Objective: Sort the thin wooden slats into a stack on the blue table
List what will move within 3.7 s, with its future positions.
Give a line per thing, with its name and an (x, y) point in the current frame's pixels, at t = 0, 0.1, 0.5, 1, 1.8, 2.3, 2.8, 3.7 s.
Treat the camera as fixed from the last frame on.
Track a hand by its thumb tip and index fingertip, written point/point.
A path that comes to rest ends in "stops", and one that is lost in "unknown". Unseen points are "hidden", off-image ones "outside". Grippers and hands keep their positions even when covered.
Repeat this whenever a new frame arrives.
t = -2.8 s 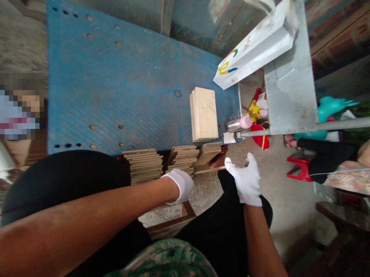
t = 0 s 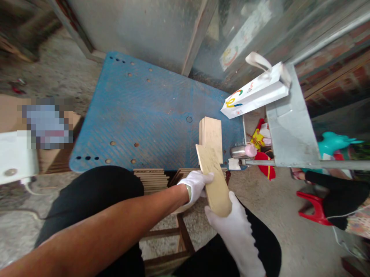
thin wooden slat: (213, 179) (214, 178) (227, 171) (231, 197) (214, 183) (214, 182) (211, 184) (211, 184)
left hand: (214, 175)/(216, 176) (214, 175)/(215, 176) (219, 189)/(218, 196) (218, 211)/(218, 205) (190, 211)/(190, 209) (190, 208)/(191, 205) unknown
right hand: (208, 207)/(224, 195) (208, 205)/(227, 193) (230, 164)/(248, 153) (241, 181)/(257, 175) (212, 181)/(231, 175) (210, 180)/(230, 175) (205, 160)/(225, 154) (202, 158)/(222, 152)

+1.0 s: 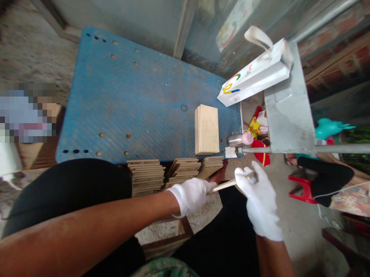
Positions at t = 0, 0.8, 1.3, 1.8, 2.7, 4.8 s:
thin wooden slat: (227, 185) (210, 171) (210, 170) (206, 173) stops
thin wooden slat: (209, 129) (209, 129) (209, 129) (209, 128) (209, 128) (229, 197)
left hand: (214, 198)/(214, 192) (186, 199)/(186, 197) (186, 197)/(187, 194) unknown
right hand: (237, 169)/(252, 162) (208, 170)/(227, 163) (206, 168)/(226, 163) (200, 149)/(221, 143) (198, 148)/(218, 141) (240, 182)/(258, 177)

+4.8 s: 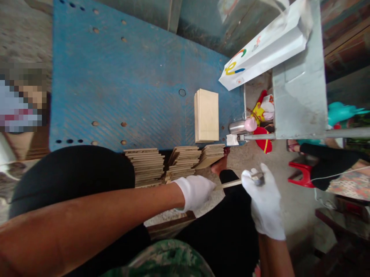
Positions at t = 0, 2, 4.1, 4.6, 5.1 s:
thin wooden slat: (229, 184) (203, 163) hidden hidden hidden
thin wooden slat: (209, 115) (207, 114) (213, 178) (210, 160) (211, 161)
left hand: (204, 199)/(207, 196) (185, 183)/(185, 180) (183, 207)/(190, 199) (181, 200)/(185, 198) (181, 196)/(186, 193)
right hand: (242, 170)/(260, 164) (196, 135)/(218, 128) (220, 171)/(245, 166) (207, 163)/(225, 157) (206, 161)/(225, 155)

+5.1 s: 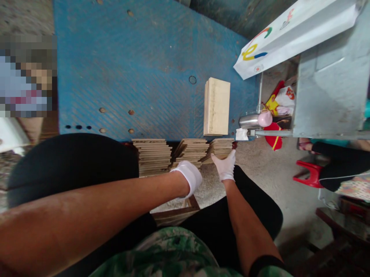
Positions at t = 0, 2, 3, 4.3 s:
thin wooden slat: (219, 107) (222, 149) (224, 173) (218, 154)
left hand: (188, 188)/(192, 185) (219, 146)/(220, 147) (195, 195)/(204, 180) (187, 190)/(193, 184)

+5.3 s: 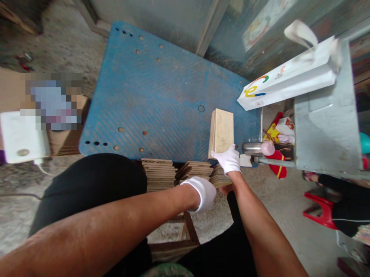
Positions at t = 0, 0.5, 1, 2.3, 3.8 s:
thin wooden slat: (224, 132) (230, 162) (236, 179) (234, 202) (221, 182)
left hand: (211, 207)/(208, 199) (222, 157)/(228, 164) (224, 178)/(222, 180) (195, 223)/(198, 215) (191, 217)/(198, 212)
right hand: (212, 153)/(232, 146) (226, 183)/(237, 175) (224, 193)/(241, 183) (239, 196)/(263, 192) (214, 156)/(236, 152)

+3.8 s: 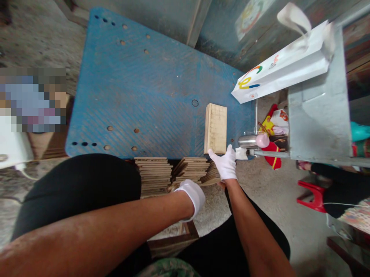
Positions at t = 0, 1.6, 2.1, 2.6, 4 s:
thin wooden slat: (217, 129) (214, 167) (240, 169) (237, 202) (218, 174)
right hand: (210, 151)/(231, 146) (211, 190)/(222, 182) (245, 170)/(254, 160) (242, 188)/(256, 182) (224, 170)/(239, 168)

